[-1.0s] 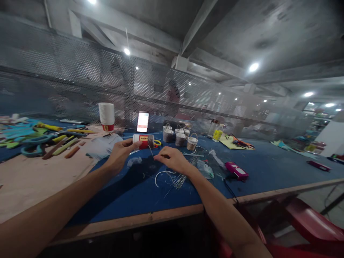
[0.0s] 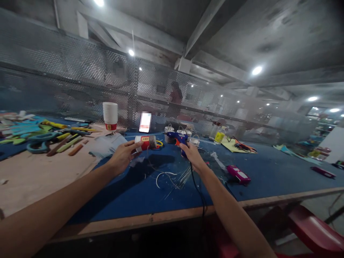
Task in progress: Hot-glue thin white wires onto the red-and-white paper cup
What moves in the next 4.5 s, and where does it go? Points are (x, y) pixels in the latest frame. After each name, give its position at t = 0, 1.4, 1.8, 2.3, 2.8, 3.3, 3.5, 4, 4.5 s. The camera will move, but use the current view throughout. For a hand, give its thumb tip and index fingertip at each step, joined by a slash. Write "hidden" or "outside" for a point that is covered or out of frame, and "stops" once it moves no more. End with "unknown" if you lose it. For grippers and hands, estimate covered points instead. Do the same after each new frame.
blue hot glue gun: (178, 138) (167, 145) (166, 146) (166, 146) (166, 148) stops
right hand: (179, 144)/(179, 146) (162, 153)/(164, 150) (162, 154)/(165, 151) (162, 153)/(165, 152) stops

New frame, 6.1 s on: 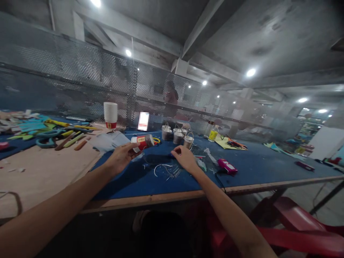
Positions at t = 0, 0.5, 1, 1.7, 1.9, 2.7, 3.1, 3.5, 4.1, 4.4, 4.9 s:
red-and-white paper cup: (142, 143) (141, 142) (145, 147) (146, 149) stops
thin white wire: (145, 159) (147, 153) (153, 144) (154, 143) (154, 143) (154, 144) (156, 143) (157, 143) (158, 142) (157, 143) (157, 145)
left hand: (141, 143)/(139, 143) (142, 140)/(142, 141) (147, 145)/(148, 145) (148, 146)/(149, 148) (148, 146)/(149, 148) stops
right hand: (172, 152)/(173, 152) (144, 153)/(146, 156) (152, 143)/(151, 144) (153, 142)/(154, 144) (153, 143)/(154, 145) (153, 144)/(155, 146) (154, 143)/(156, 146) stops

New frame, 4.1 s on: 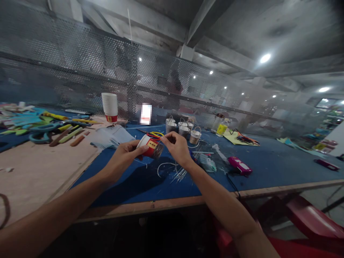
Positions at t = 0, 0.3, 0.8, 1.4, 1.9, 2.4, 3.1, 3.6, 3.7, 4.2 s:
red-and-white paper cup: (150, 147) (151, 147) (151, 147) (147, 146) (141, 155) (137, 164) stops
blue hot glue gun: (191, 156) (191, 156) (191, 156) (186, 155) (183, 154) (185, 156) (192, 143) (178, 153) (176, 156) (175, 161)
left hand: (151, 145)/(152, 149) (151, 146)/(153, 149) (151, 147)/(153, 149) (146, 145)/(148, 143) (137, 154)/(140, 152) (135, 165)/(137, 162) (137, 167)/(141, 164) stops
right hand: (161, 137)/(163, 141) (160, 138)/(162, 142) (160, 139)/(162, 142) (172, 140)/(171, 141) (189, 155)/(192, 154) (190, 153)/(192, 155) (194, 147)/(196, 146) (176, 158)/(176, 159) (172, 161)/(171, 161) (167, 167)/(165, 165)

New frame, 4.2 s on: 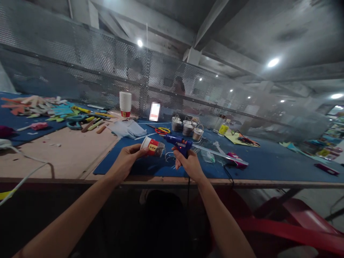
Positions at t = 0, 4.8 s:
blue hot glue gun: (181, 144) (175, 150)
right hand: (174, 150)/(171, 151) (168, 155)/(169, 159)

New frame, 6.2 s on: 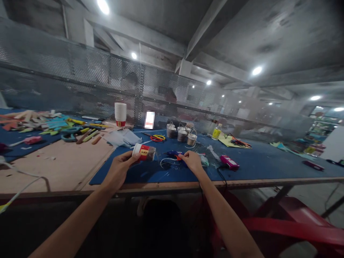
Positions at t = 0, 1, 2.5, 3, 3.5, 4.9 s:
left hand: (143, 153)/(143, 152) (144, 155)/(147, 156) stops
right hand: (180, 155)/(184, 159) (159, 147)/(160, 150) (161, 145)/(163, 149) (160, 145)/(161, 148) (158, 148)/(159, 151) (155, 151)/(157, 155)

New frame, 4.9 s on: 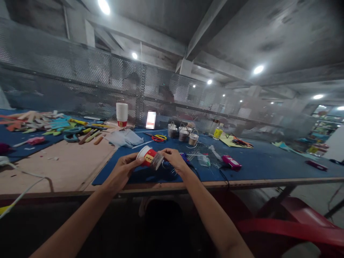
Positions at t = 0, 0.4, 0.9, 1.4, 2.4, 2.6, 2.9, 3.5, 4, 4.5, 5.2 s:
red-and-white paper cup: (150, 158) (150, 153) (149, 155) (148, 156) (145, 152) stops
blue hot glue gun: (183, 156) (183, 156) (183, 156) (183, 156) (183, 156) (183, 156) (179, 158) (180, 157) (180, 157) (179, 156) (180, 146)
thin white wire: (161, 154) (163, 153) (159, 167) (159, 166) (157, 163) (154, 170) (153, 169) (154, 169) (155, 166) (151, 169) (152, 168)
left hand: (147, 157)/(149, 157) (146, 155)/(147, 153) (144, 152)/(148, 152) (144, 154)/(147, 154) (142, 153)/(144, 152) stops
right hand: (157, 151)/(159, 156) (164, 148)/(162, 153) (159, 155)/(162, 152) (162, 157)/(159, 149) (156, 173)/(155, 173) (167, 171)/(166, 170) (186, 162)/(189, 161) (156, 163)/(159, 159) (158, 174)/(157, 173) (182, 159)/(187, 159) (181, 154)/(183, 153)

